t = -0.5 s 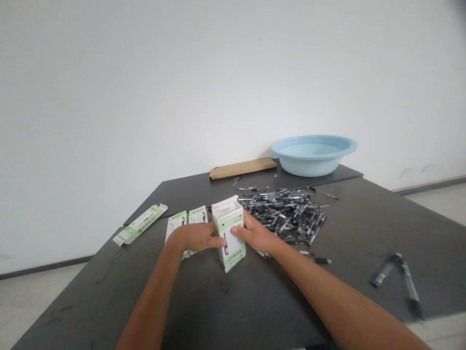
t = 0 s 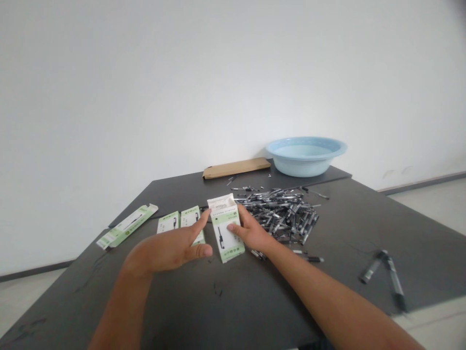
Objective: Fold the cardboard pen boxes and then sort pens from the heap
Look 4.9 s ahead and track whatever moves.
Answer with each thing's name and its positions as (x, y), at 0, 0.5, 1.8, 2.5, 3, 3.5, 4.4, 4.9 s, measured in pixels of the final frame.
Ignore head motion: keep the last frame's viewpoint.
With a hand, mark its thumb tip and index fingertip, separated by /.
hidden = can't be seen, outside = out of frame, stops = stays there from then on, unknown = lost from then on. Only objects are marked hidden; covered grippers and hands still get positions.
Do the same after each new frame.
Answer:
left hand: (213, 248)/(208, 210) (217, 259)/(214, 214) (215, 258)/(211, 218) (211, 256)/(210, 221) (208, 253)/(209, 217) (211, 257)/(213, 221) (217, 254)/(220, 237) (214, 255)/(221, 239)
right hand: (228, 227)/(227, 211) (231, 224)/(234, 206) (233, 226)/(234, 203) (233, 218)/(225, 213) (235, 217)/(228, 213) (232, 216)/(229, 215) (229, 224)/(225, 220) (230, 228)/(222, 221)

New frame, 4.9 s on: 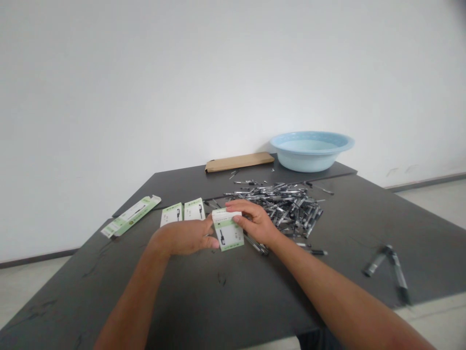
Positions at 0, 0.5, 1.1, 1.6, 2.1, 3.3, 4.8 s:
green and white pen box: (228, 229) (230, 228) (238, 221) (238, 213) (234, 208) (240, 222) (239, 223)
left hand: (220, 244)/(225, 229) (220, 242)/(223, 227) (216, 239)/(212, 211) (223, 232)/(217, 204) unknown
right hand: (235, 218)/(227, 212) (235, 231)/(232, 196) (241, 201)/(236, 202) (233, 222)/(229, 205) (235, 218)/(229, 205) (252, 199)/(247, 196) (244, 207)/(239, 205)

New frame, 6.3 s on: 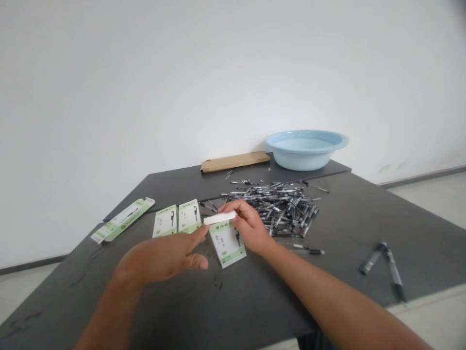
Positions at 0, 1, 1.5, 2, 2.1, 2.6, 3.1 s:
green and white pen box: (227, 240) (229, 240) (229, 241) (228, 243) (229, 243) (229, 240) (229, 221)
left hand: (209, 260)/(212, 227) (207, 261)/(207, 221) (208, 263)/(209, 223) (204, 263)/(207, 223) (204, 263)/(207, 223) (199, 258)/(202, 222) (201, 267)/(207, 228)
right hand: (231, 216)/(227, 215) (231, 217)/(228, 216) (231, 221)/(228, 223) (228, 228)/(220, 228) (228, 230)/(220, 228) (231, 238)/(224, 205) (234, 209)/(238, 190)

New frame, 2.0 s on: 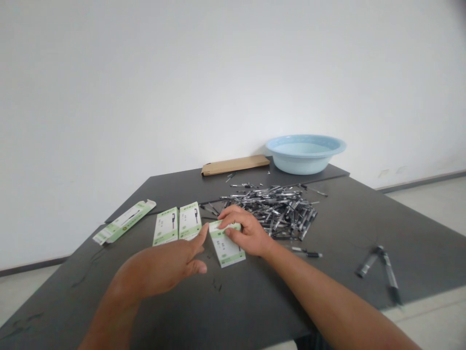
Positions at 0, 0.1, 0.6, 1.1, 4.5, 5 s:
green and white pen box: (227, 243) (227, 243) (228, 240) (228, 223) (212, 207) (212, 207)
green and white pen box: (125, 222) (125, 222) (125, 222) (125, 222) (263, 186) (245, 212)
left hand: (204, 264)/(207, 225) (204, 264)/(207, 225) (199, 259)/(202, 224) (200, 267)/(207, 230) (253, 207)/(237, 174) unknown
right hand: (227, 230)/(220, 230) (227, 232)/(219, 229) (230, 240)/(224, 208) (234, 211)/(238, 193) (258, 185)/(262, 179) (246, 213)/(242, 202)

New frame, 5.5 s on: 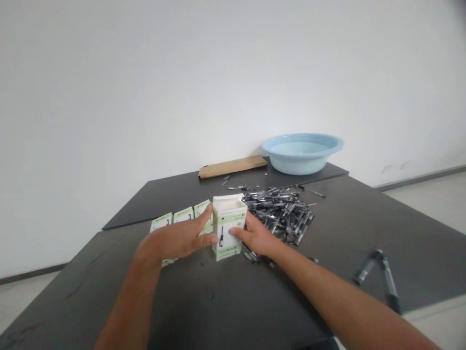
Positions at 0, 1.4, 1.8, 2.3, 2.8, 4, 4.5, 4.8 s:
green and white pen box: (229, 228) (228, 238) (229, 234) (226, 240) (233, 246) (235, 250) stops
left hand: (218, 238)/(212, 203) (214, 270)/(215, 224) (206, 267)/(207, 221) (209, 274)/(207, 223) (209, 281)/(214, 230) (204, 274)/(214, 234) stops
right hand: (231, 231)/(229, 214) (237, 230)/(235, 221) (238, 225)/(236, 218) (235, 228)/(235, 222) (240, 223)/(237, 225) (246, 227)/(236, 226) (247, 226)/(238, 227) (246, 227)/(237, 230)

